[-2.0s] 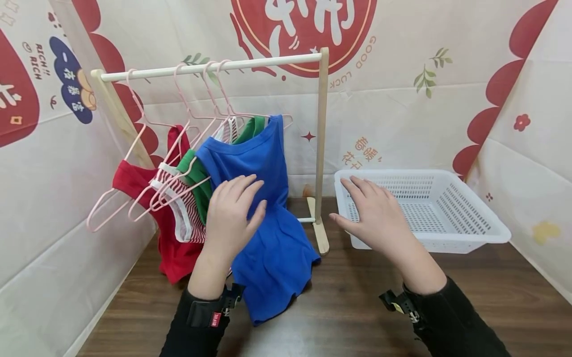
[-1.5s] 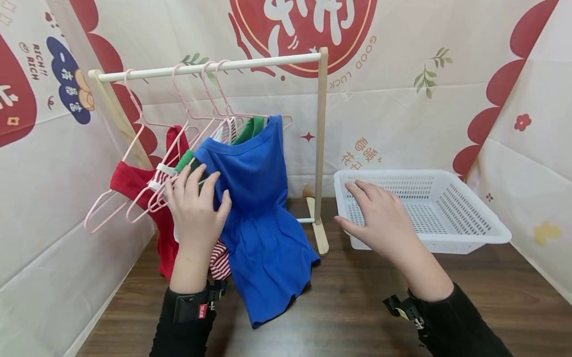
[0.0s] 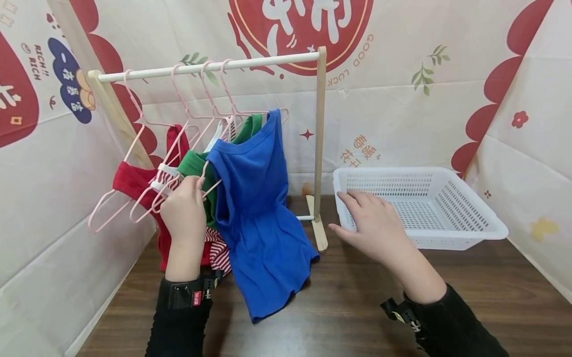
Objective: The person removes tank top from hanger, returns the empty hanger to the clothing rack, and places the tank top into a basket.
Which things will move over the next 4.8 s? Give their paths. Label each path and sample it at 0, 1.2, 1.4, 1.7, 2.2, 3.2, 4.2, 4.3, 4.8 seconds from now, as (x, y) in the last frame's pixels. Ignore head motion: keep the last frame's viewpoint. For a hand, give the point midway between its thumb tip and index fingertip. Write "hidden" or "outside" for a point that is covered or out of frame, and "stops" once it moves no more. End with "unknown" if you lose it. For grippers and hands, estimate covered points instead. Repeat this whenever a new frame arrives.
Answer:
blue tank top: (259, 213) (251, 207) (249, 208) (247, 210) (253, 216) (276, 242) (284, 252) (284, 253) (283, 243)
pink hanger: (236, 117) (226, 109) (222, 114) (217, 117) (229, 126) (302, 170) (341, 200) (340, 201) (354, 195)
left hand: (208, 178) (190, 183) (184, 188) (178, 194) (185, 200) (235, 217) (275, 232) (277, 229) (259, 210)
right hand: (344, 209) (356, 198) (358, 198) (360, 197) (368, 183) (370, 190) (355, 201) (353, 202) (366, 198)

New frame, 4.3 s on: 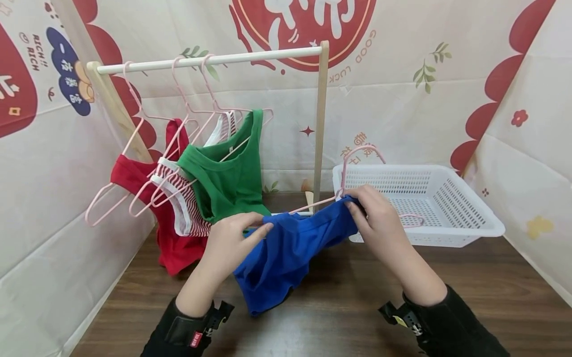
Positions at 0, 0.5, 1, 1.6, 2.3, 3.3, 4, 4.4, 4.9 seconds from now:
blue tank top: (286, 248) (285, 239) (283, 235) (282, 233) (284, 250) stops
pink hanger: (341, 197) (355, 192) (369, 188) (372, 186) (348, 195) (326, 189) (296, 178) (284, 177) (269, 179)
left hand: (278, 224) (260, 206) (238, 200) (239, 202) (268, 210) (257, 219) (227, 213) (214, 215) (202, 218)
right hand: (354, 199) (367, 195) (381, 193) (383, 193) (363, 197) (353, 193) (358, 198) stops

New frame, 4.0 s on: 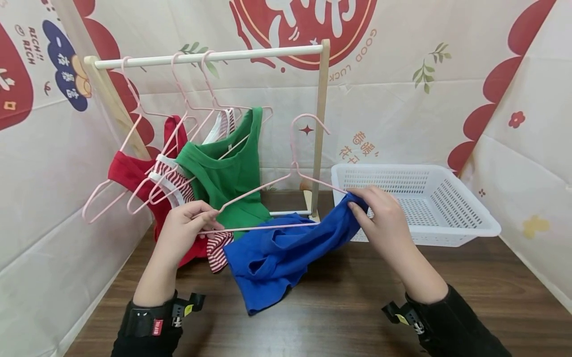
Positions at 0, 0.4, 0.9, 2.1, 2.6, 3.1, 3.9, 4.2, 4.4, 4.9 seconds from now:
pink hanger: (296, 177) (284, 176) (269, 177) (228, 145) (231, 140) (219, 130) (251, 111) (268, 102) (276, 96) (286, 103)
left hand: (226, 212) (213, 213) (201, 216) (181, 209) (188, 208) (176, 207) (218, 186) (234, 172) (243, 164) (253, 161)
right hand: (358, 197) (357, 201) (361, 199) (349, 197) (340, 211) (347, 214) (348, 219) (342, 225) (339, 227) (336, 229)

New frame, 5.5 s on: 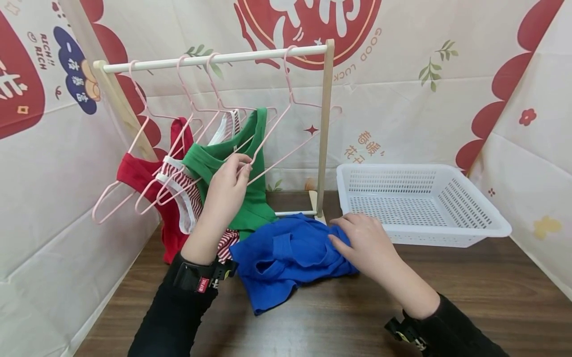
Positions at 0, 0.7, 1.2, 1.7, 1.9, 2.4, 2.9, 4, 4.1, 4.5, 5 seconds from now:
blue tank top: (290, 255) (290, 255) (290, 255) (290, 255) (288, 257) (290, 255) (291, 256) (304, 236) (305, 234) (323, 214) (356, 191)
left hand: (260, 164) (240, 169) (273, 209) (279, 231) (281, 234) (280, 235) (279, 234) (275, 224) (275, 222) (278, 220) (302, 221)
right hand: (338, 231) (327, 238) (312, 253) (298, 267) (298, 266) (299, 254) (303, 250) (322, 222) (324, 217) (343, 197) (383, 174)

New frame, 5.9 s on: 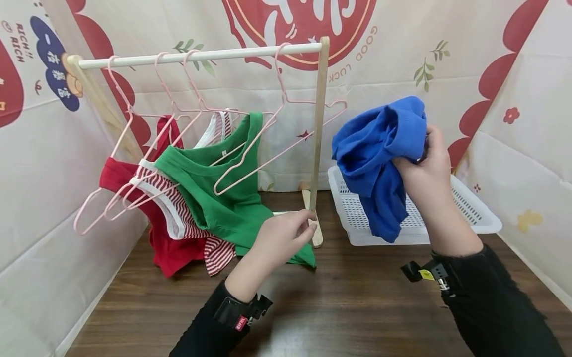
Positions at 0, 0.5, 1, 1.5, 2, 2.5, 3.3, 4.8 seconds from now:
blue tank top: (377, 159) (387, 147) (369, 180) (369, 192) (356, 204) (367, 203) (374, 205) (374, 205)
left hand: (324, 224) (326, 225) (325, 229) (323, 231) (322, 232) (321, 232) (310, 223) (169, 177)
right hand: (409, 135) (419, 123) (395, 161) (395, 175) (371, 195) (355, 208) (346, 206) (315, 215)

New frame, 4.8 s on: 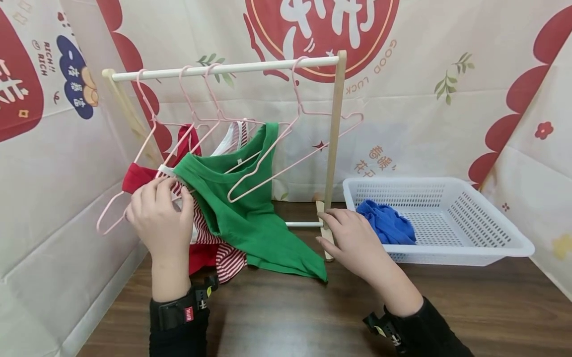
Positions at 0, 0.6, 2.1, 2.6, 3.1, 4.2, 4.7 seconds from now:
green tank top: (243, 208) (243, 208) (250, 203) (251, 207) (250, 214) (256, 229) (265, 236)
pink hanger: (222, 122) (222, 122) (215, 112) (226, 121) (234, 139) (234, 177) (248, 195)
left hand: (186, 182) (190, 183) (186, 186) (189, 194) (189, 206) (196, 235) (205, 247)
right hand: (328, 226) (331, 228) (336, 224) (345, 225) (349, 230) (351, 232) (349, 219)

